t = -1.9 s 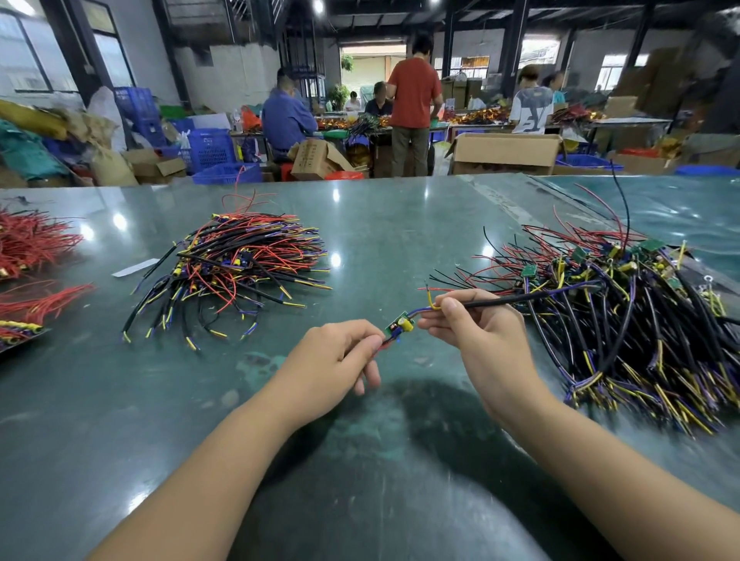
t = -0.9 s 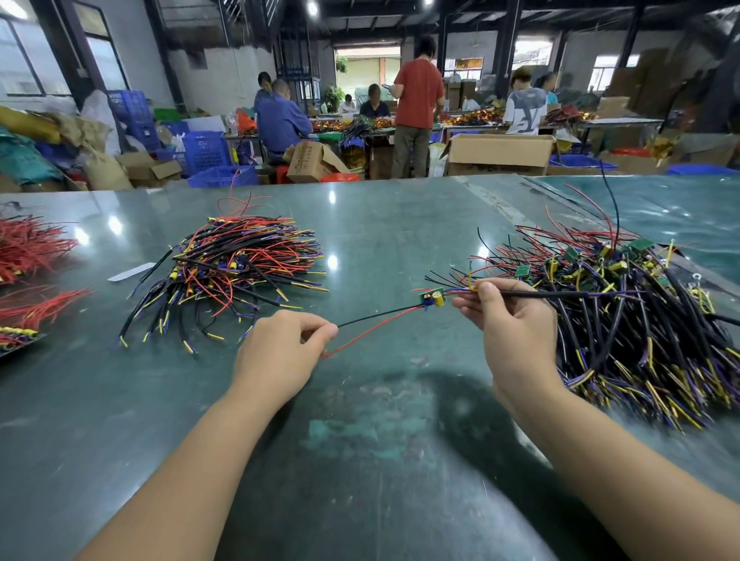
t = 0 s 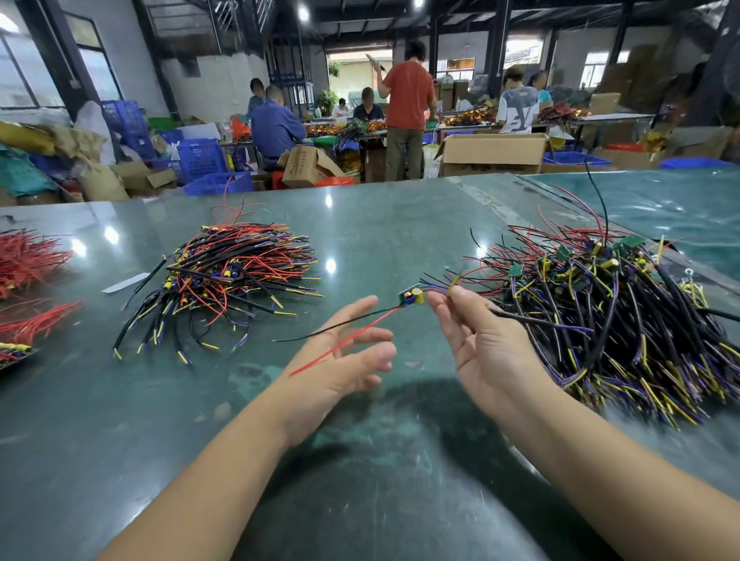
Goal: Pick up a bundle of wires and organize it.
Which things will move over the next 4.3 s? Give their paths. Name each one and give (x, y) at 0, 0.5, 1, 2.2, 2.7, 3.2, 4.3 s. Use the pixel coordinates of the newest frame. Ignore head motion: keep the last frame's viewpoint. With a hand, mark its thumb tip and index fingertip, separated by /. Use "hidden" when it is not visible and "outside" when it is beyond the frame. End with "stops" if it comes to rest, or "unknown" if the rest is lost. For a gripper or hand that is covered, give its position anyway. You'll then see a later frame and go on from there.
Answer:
small circuit board with thick black cable and red and black leads: (413, 296) (370, 333) (372, 343) (361, 358) (350, 338) (360, 338) (335, 330)
left hand: (396, 355)/(384, 302) (366, 322)/(375, 321) (379, 324)/(378, 336) (393, 357)/(377, 358) (378, 343)/(365, 339) (371, 344)/(362, 337) (350, 332)/(342, 323)
right hand: (449, 289)/(446, 290) (402, 328)/(409, 326) (393, 335)/(405, 335) (465, 313)/(443, 321) (473, 305)/(432, 312) (482, 293)/(454, 296) (412, 321)/(418, 345)

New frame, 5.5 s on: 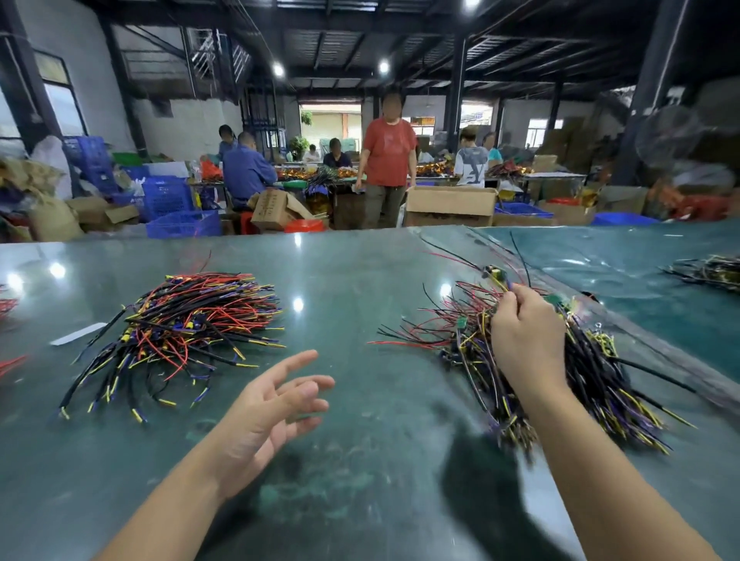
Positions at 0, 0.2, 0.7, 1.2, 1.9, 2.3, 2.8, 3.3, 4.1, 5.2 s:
short strip of circuit boards with red wires: hidden hidden hidden hidden hidden hidden hidden hidden (184, 277) (324, 346)
large heap of black wire harnesses: (543, 359) (543, 359) (554, 356) (589, 350) (537, 341) stops
left hand: (315, 391)/(320, 355) (312, 387)/(317, 354) (316, 389)/(318, 355) (319, 384)/(309, 356) (185, 318)/(176, 314) (146, 308)/(121, 320) (177, 310)/(141, 314) (161, 314)/(157, 308) (173, 287)/(180, 282) (350, 383)/(344, 365)
right hand: (510, 294)/(490, 299) (506, 320)/(517, 317) (456, 343)/(450, 312) (453, 342)/(452, 306) (410, 370)/(398, 353) (401, 367)/(383, 358) (403, 365)/(386, 356) (403, 363)/(386, 356) (394, 373)/(374, 372) (343, 357)/(341, 374)

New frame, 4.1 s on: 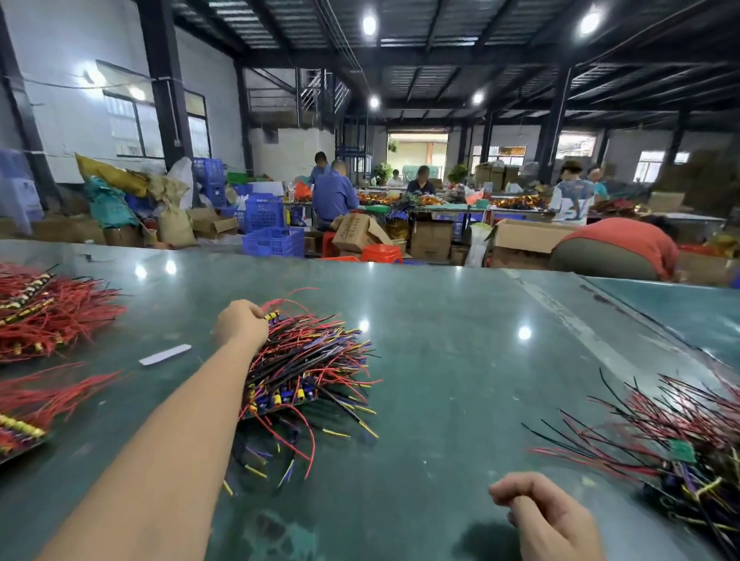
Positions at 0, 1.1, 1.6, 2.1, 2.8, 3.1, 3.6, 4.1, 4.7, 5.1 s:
short strip of circuit boards with red wires: (269, 315) (431, 460) (400, 475) (369, 461) (314, 456) stops
small circuit board with thin red and black leads: hidden (458, 504) (456, 519) (478, 522) (485, 539) outside outside outside outside outside
left hand: (257, 322)/(264, 317) (469, 534)/(456, 493) (450, 518)/(447, 503) (405, 467)/(400, 457) (456, 537)/(452, 490) (440, 514)/(450, 533) (416, 468)/(399, 554) (348, 421)/(348, 517) (354, 425)/(348, 512) (342, 439)/(337, 488)
right hand: (515, 501)/(492, 502) (458, 485)/(456, 516) (446, 512)/(440, 503) (482, 520)/(466, 507) (461, 510)/(448, 511) (437, 538)/(445, 542) (423, 560)/(441, 547) outside outside outside

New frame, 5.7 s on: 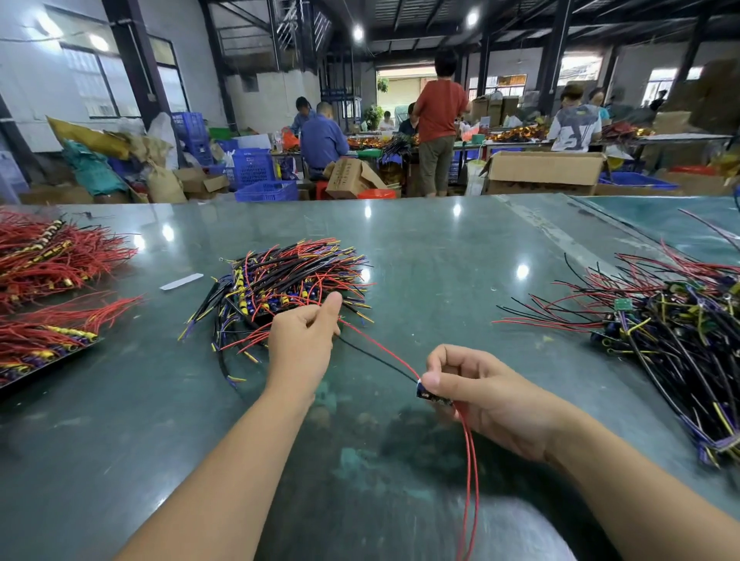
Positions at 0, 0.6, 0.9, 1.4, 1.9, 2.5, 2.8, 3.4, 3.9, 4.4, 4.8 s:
short strip of circuit boards with red wires: (323, 330) (323, 330) (323, 330) (323, 330) (323, 330) (323, 330) (323, 330) (323, 330) (323, 330) (318, 315) (333, 314)
small circuit board with thin red and black leads: (432, 393) (406, 350) (413, 356) (420, 380) (416, 373) (395, 346) (402, 348) (418, 363) (414, 361) (484, 309) (482, 321)
left hand: (336, 289)/(333, 335) (401, 330)/(411, 339) (416, 343)/(417, 339) (424, 369)/(428, 363) (415, 363)/(419, 357) (387, 334)/(391, 331) (394, 335)/(398, 334) (416, 348)/(420, 352) (415, 343)/(419, 347) (355, 331)/(351, 309) (324, 324)/(325, 305)
right hand: (417, 384)/(434, 383) (407, 379)/(414, 364) (418, 363)/(420, 361) (445, 379)/(446, 391) (449, 371)/(457, 396) (446, 349)/(476, 368) (458, 339)/(480, 361) (434, 363)/(448, 375) (432, 361)/(440, 370) (504, 322)/(503, 338) (510, 330)/(495, 342)

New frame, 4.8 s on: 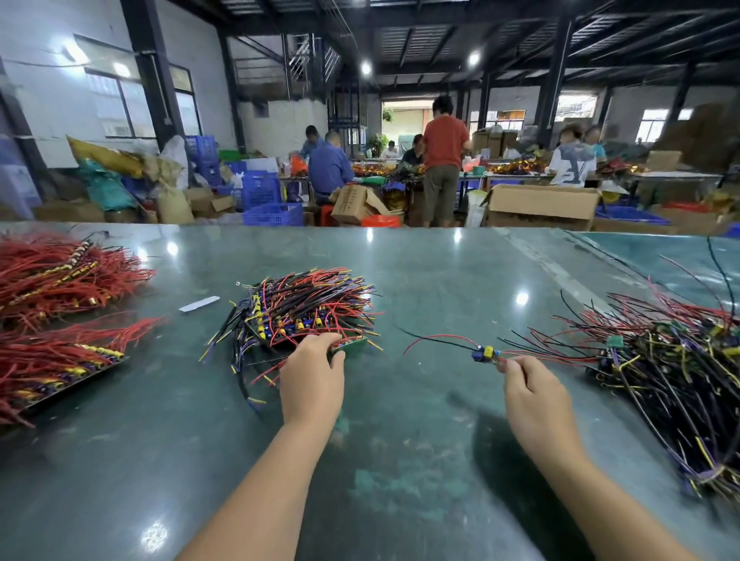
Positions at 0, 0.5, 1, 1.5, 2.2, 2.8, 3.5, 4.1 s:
short strip of circuit boards with red wires: (347, 342) (409, 325) (406, 320) (406, 320) (406, 320) (406, 320) hidden hidden
small circuit board with thin red and black leads: (484, 354) (502, 329) (506, 321) (506, 321) (506, 321) (506, 321) (506, 321) hidden
circuit board panel with bundle of black and red wires: (303, 308) (303, 308) (302, 303) (307, 301) (306, 303) (269, 247) (399, 307) (462, 332)
left hand: (338, 350)/(338, 332) (389, 340)/(405, 311) (270, 322)/(245, 328) (273, 318)/(245, 316) (275, 293)/(269, 303) (246, 254)/(245, 248) (377, 340)/(374, 320) (434, 381)/(427, 352)
right hand: (510, 363)/(496, 373) (493, 346)/(491, 345) (489, 382)/(471, 366) (459, 348)/(450, 338) (409, 339)/(407, 324) (480, 382)/(462, 370) (458, 397)/(437, 355) (495, 351)/(484, 352)

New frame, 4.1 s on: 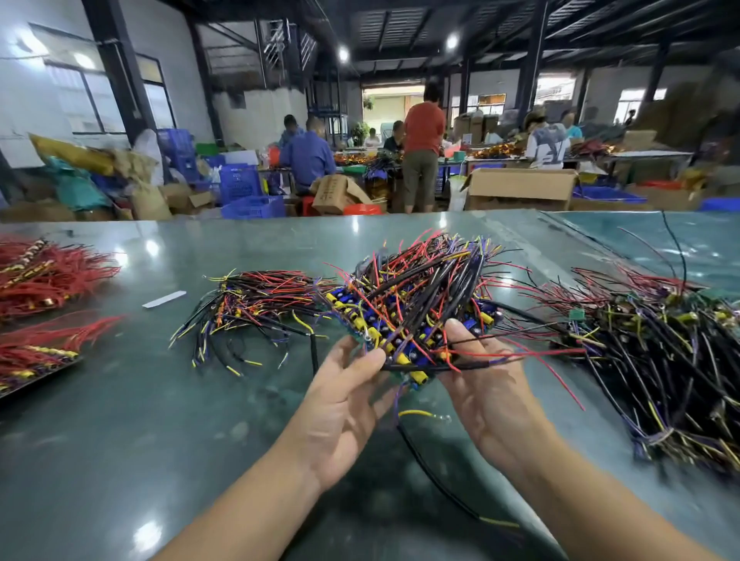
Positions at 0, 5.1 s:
circuit board panel with bundle of black and red wires: (413, 310) (386, 346)
left hand: (387, 361)/(382, 332) (394, 372)/(400, 362)
right hand: (446, 328)/(435, 329) (438, 339)/(412, 337)

